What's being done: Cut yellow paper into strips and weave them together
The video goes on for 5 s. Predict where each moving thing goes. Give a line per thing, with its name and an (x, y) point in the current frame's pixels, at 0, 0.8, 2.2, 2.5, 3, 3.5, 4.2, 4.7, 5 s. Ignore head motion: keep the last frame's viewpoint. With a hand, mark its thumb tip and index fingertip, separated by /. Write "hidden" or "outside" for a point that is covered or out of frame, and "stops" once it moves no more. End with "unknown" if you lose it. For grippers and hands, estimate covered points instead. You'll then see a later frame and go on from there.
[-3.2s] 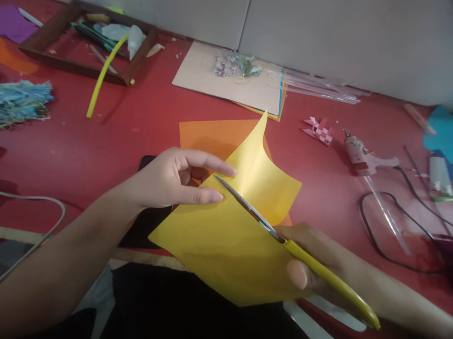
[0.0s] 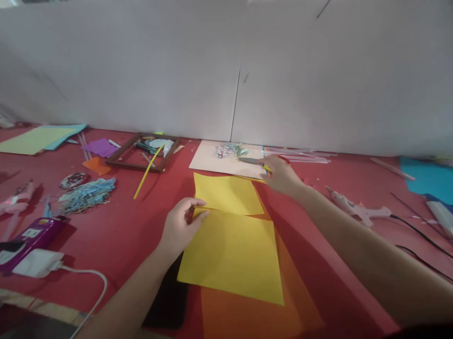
scissors with yellow and red handles: (262, 164) (274, 167) stops
larger yellow paper piece: (232, 252) (263, 214) (270, 209) (261, 206) (258, 206) (258, 209) (258, 219) (268, 262) (265, 280)
left hand: (207, 210)/(204, 206) (234, 185)/(251, 192) (250, 201)/(249, 201) (245, 200)/(241, 205) (237, 204)/(230, 205) (245, 207)/(242, 201) (258, 212)/(251, 213) (269, 246)/(270, 236) (270, 232)/(254, 236)
right hand: (261, 174)/(257, 165) (296, 213)/(289, 214) (318, 218)/(301, 192) (283, 211)/(281, 217) (284, 211)/(282, 218) (282, 237)/(276, 227) (276, 255)/(263, 238) (277, 218)/(279, 204) (275, 221)/(273, 208)

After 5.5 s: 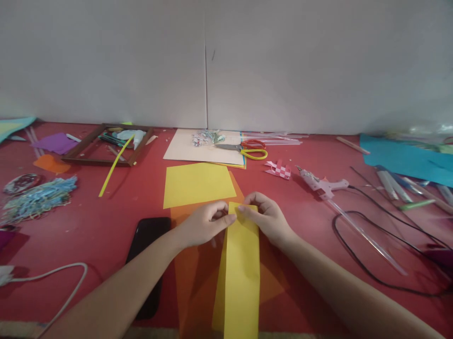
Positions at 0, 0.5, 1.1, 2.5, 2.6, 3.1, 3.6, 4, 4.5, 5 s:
larger yellow paper piece: (242, 266) (245, 270) (243, 269) (240, 261) (241, 262) (240, 262) (246, 267) (243, 278) (242, 279) (247, 252)
left hand: (238, 216)/(230, 221) (234, 213)/(224, 217) (234, 213)/(226, 212) (224, 200)/(218, 202) (225, 200)/(218, 202) (225, 199)/(219, 203) (226, 205)/(220, 209) (238, 226)/(229, 228) (235, 217)/(225, 227) (224, 195)/(219, 207)
right hand: (237, 207)/(245, 209) (239, 204)/(244, 207) (239, 208)/(241, 207) (247, 194)/(250, 206) (246, 195)/(250, 206) (246, 194)/(251, 206) (246, 199)/(254, 208) (233, 219)/(240, 225) (234, 213)/(237, 217) (235, 209)/(239, 214)

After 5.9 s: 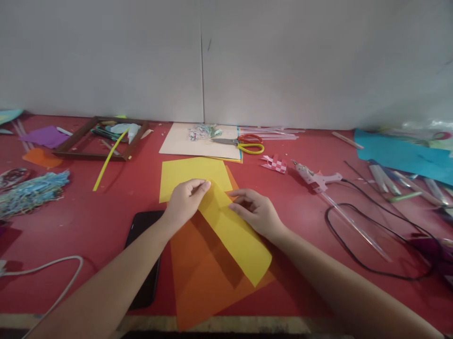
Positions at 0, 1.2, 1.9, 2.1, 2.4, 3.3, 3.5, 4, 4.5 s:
left hand: (211, 181)/(207, 194) (239, 234)/(232, 191) (239, 236)/(230, 191) (239, 239)/(225, 188) (238, 239)/(221, 181) (239, 240)/(220, 182) (239, 240)/(220, 183) (230, 210)/(218, 179) (314, 283)/(310, 272)
right hand: (230, 203)/(229, 196) (239, 232)/(219, 209) (237, 232)/(220, 211) (241, 224)/(226, 209) (240, 214)/(225, 198) (252, 228)/(236, 208) (269, 251)/(245, 222) (231, 206)/(237, 205) (224, 174)/(230, 176)

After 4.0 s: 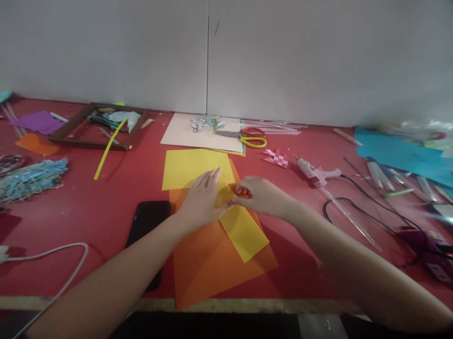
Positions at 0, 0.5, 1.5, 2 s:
left hand: (232, 202)/(221, 171) (312, 269)/(308, 259) (186, 156)/(193, 147) (210, 168)/(201, 168)
right hand: (234, 197)/(239, 196) (227, 166)/(233, 168) (230, 163)/(235, 166) (236, 178)/(237, 180)

